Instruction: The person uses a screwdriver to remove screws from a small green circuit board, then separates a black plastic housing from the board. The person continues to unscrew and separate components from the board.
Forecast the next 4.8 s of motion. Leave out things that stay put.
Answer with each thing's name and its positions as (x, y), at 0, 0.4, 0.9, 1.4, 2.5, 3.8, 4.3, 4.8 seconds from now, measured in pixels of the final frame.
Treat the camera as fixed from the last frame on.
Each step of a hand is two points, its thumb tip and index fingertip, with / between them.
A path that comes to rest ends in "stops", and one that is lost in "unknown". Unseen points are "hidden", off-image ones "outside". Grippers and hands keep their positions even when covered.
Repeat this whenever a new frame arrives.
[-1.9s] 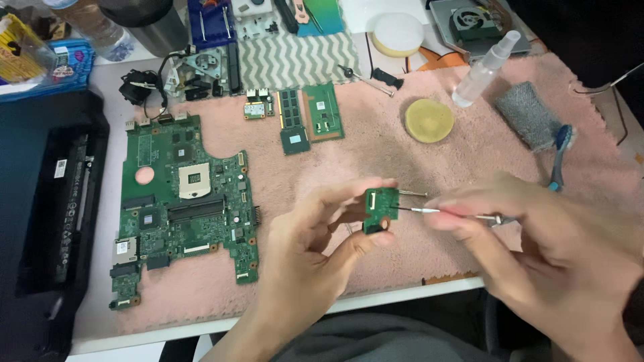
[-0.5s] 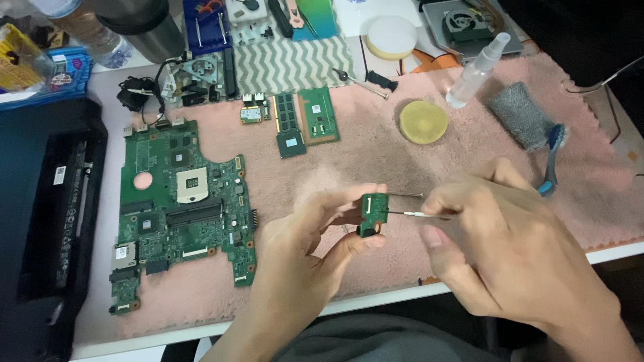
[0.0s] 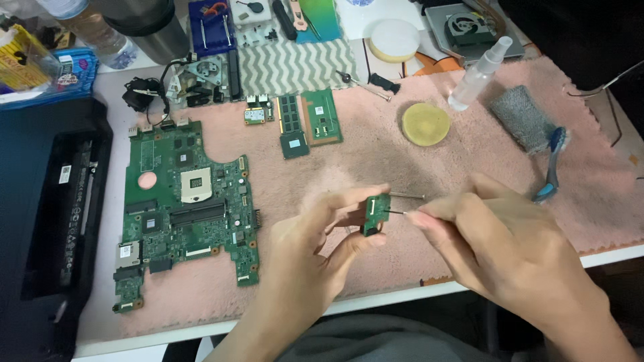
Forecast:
small green circuit board: (376, 213) (372, 202) (371, 209) (387, 219) (389, 218) (302, 196) stops
silver precision screwdriver: (415, 214) (542, 197) (554, 165) (498, 215) (493, 215) (389, 35) (377, 86) (363, 144)
small black plastic piece: (383, 83) (383, 83) (383, 83) (383, 83) (383, 83) (383, 83) (380, 82) (339, 153)
left hand: (381, 236)/(380, 194) (372, 230)/(354, 171) (380, 240)/(363, 187) (392, 251)/(385, 190) (392, 248)/(389, 188) unknown
right hand: (418, 220)/(429, 209) (513, 186)/(504, 203) (513, 171)/(506, 185) (455, 222)/(448, 213) (448, 233)/(459, 219) (386, 50)/(373, 60) (384, 90)/(397, 84) (353, 158)/(345, 150)

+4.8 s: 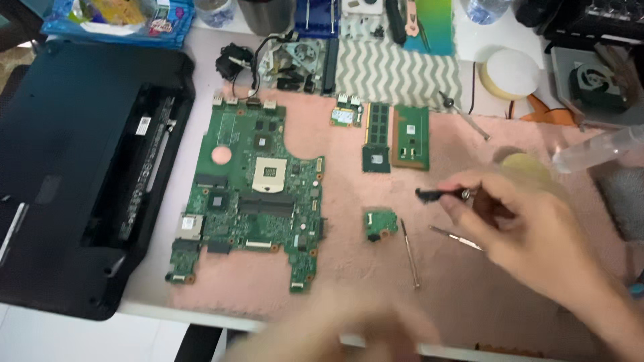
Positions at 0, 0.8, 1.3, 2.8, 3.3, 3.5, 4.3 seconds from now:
small green circuit board: (380, 223) (378, 229) (380, 229) (444, 269) (441, 269) (441, 269) (437, 273)
silver precision screwdriver: (467, 194) (413, 240) (419, 251) (491, 262) (486, 266) (486, 267) hidden
small black plastic piece: (437, 195) hidden hidden (480, 199) stops
right hand: (451, 204)/(442, 192) (414, 244)/(399, 227) (410, 247)/(396, 232) (482, 266)/(499, 247) (480, 266)/(481, 251) (480, 268)/(479, 257) (475, 255)/(478, 269)

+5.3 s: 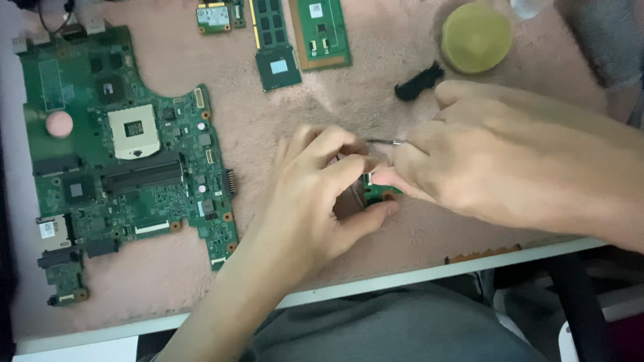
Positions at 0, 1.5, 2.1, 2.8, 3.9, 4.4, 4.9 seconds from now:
small green circuit board: (379, 190) (404, 188) (407, 202) (392, 188) stops
silver precision screwdriver: hidden (502, 149) (538, 148) (448, 166) (446, 165) (437, 170) (437, 160)
left hand: (395, 206)/(375, 174) (423, 199)/(408, 171) (430, 217)/(406, 185) (405, 214)/(397, 173) stops
right hand: (386, 178)/(440, 171) (477, 158)/(483, 150) (525, 157)/(545, 126) (440, 178)/(445, 153) (427, 188)/(448, 149) (417, 181)/(441, 159) (429, 176)/(447, 143)

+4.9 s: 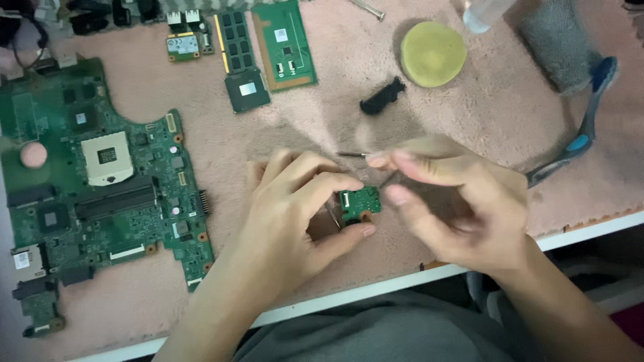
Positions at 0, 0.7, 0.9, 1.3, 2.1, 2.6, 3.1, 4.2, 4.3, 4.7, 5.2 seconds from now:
right hand: (388, 192)/(398, 161) (383, 194)/(403, 173) (391, 194)/(402, 172) (387, 187)/(397, 169) (387, 191)/(392, 164) (392, 195)/(391, 173) (395, 193)/(395, 180) (387, 192)/(401, 171) (386, 196)/(396, 172) (398, 199)/(394, 173) (395, 204)/(389, 186)

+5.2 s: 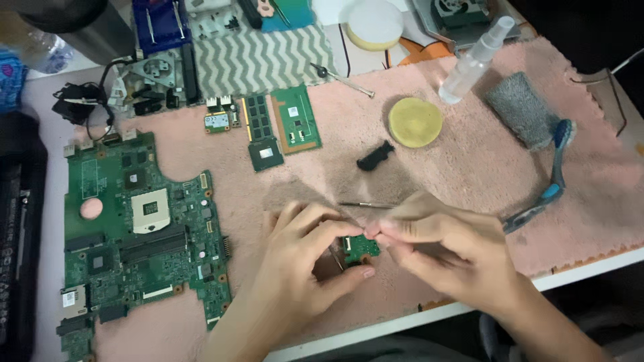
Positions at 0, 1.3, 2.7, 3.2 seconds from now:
small green circuit board: (360, 247) (359, 248) (369, 272) (361, 262)
silver precision screwdriver: hidden (384, 221) (415, 229) (390, 227)
left hand: (375, 271)/(363, 237) (375, 272)/(365, 237) (391, 287)/(369, 256) (375, 287)/(366, 249)
right hand: (388, 245)/(381, 229) (378, 233)/(397, 217) (411, 236)/(432, 195) (378, 252)/(390, 210)

